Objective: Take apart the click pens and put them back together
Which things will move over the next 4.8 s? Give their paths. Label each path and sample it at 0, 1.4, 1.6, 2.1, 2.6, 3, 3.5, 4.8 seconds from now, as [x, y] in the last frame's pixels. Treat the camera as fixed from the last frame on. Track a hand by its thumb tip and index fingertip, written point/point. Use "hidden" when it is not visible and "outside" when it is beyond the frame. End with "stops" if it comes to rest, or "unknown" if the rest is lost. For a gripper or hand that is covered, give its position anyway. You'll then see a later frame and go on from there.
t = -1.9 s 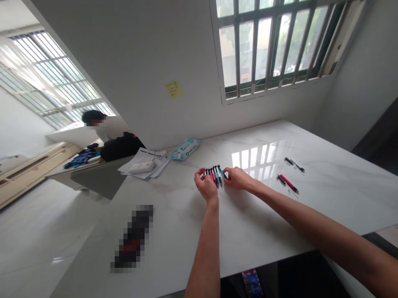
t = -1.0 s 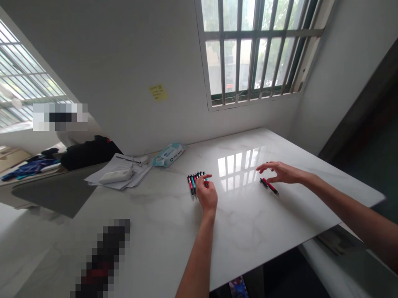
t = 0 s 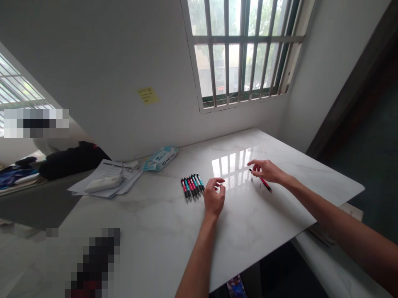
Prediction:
red pen barrel with black clicker: [265, 183] [265, 183] [265, 183] [265, 183] [265, 183] [265, 183] [265, 183] [233, 189]
black pen grip section: [251, 171] [230, 187] [230, 188] [232, 190] [233, 192] [230, 183] [225, 180] [227, 182]
left hand: [222, 186]/[226, 183] [234, 187]/[233, 187] [234, 188]/[233, 188] [237, 189]/[236, 189] [238, 191]/[237, 190] [236, 185]/[233, 183] [231, 182]/[228, 182] [235, 185]/[234, 181]
right hand: [251, 173]/[247, 169] [237, 186]/[237, 183] [236, 185]/[236, 185] [238, 187]/[239, 189] [239, 185]/[244, 193] [235, 180]/[238, 194] [264, 176]/[265, 175] [265, 190]/[264, 187]

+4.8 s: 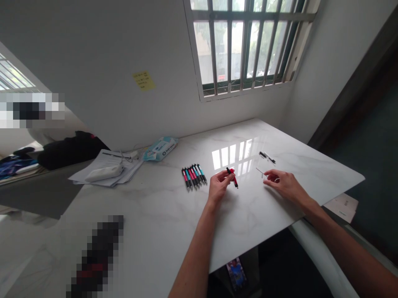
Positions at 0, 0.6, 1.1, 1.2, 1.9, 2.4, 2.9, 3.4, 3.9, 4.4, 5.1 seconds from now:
black pen grip section: [228, 171] [235, 176] [235, 177] [235, 176] [234, 176] [236, 176] [232, 173] [235, 176] [235, 177] [237, 179] [250, 161]
thin pen ink refill: [260, 171] [244, 171] [243, 170] [252, 165] [255, 163] [244, 163] [239, 167] [244, 173] [245, 174] [242, 171] [238, 167]
small pen spring: [261, 179] [261, 179] [261, 179] [261, 179] [261, 179] [261, 179] [256, 171] [252, 165] [249, 170] hidden hidden
left hand: [236, 174]/[235, 171] [241, 179]/[240, 178] [242, 180]/[241, 178] [241, 180]/[240, 177] [240, 179]/[239, 177] [242, 180]/[240, 178] [236, 177]/[236, 175] [236, 179]/[239, 176] [236, 180]/[240, 177] [240, 180]/[241, 177] [230, 175]/[232, 174]
right hand: [265, 180]/[264, 177] [248, 172]/[243, 173] [247, 171]/[241, 169] [254, 166]/[249, 165] [260, 167]/[258, 168] [243, 168]/[241, 166] [253, 178]/[253, 181] [255, 170]/[251, 167] [253, 173]/[246, 171] [240, 179]/[237, 180] [254, 160]/[254, 154]

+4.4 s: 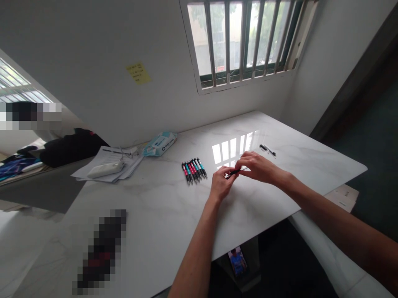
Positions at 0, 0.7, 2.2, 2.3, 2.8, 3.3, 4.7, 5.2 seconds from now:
red pen barrel with black clicker: [230, 175] [225, 169] [222, 168] [223, 168] [225, 170] stops
black pen grip section: [236, 171] [250, 154] [237, 159] [235, 163] [234, 166] stops
thin pen ink refill: [242, 164] [238, 160] [230, 164] [229, 166] hidden hidden hidden hidden
left hand: [239, 172]/[240, 169] [230, 168]/[232, 166] [224, 169]/[227, 166] [225, 170]/[228, 167] [228, 171]/[231, 169] stops
right hand: [239, 172]/[237, 173] [253, 152]/[254, 146] [241, 160]/[240, 155] [239, 163]/[238, 159] [237, 164]/[238, 164] stops

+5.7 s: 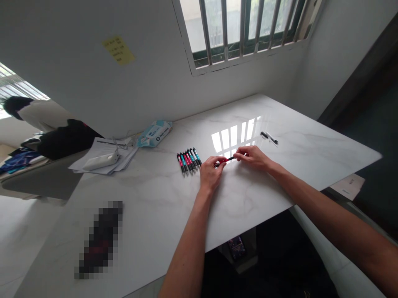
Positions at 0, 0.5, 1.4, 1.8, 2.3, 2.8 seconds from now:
red pen barrel with black clicker: [221, 161] [221, 162] [221, 162] [221, 164] [218, 168] [204, 156]
black pen grip section: [231, 158] [230, 158] [229, 159] [228, 161] [228, 167] hidden
left hand: [225, 162]/[228, 160] [225, 163]/[228, 160] [226, 162]/[227, 159] [222, 158]/[222, 156] [213, 154]/[216, 153] [221, 159]/[225, 158]
right hand: [234, 155]/[236, 160] [234, 157]/[235, 157] [233, 157]/[235, 159] [231, 161]/[233, 161] [230, 168]/[232, 167] [220, 158]/[220, 159]

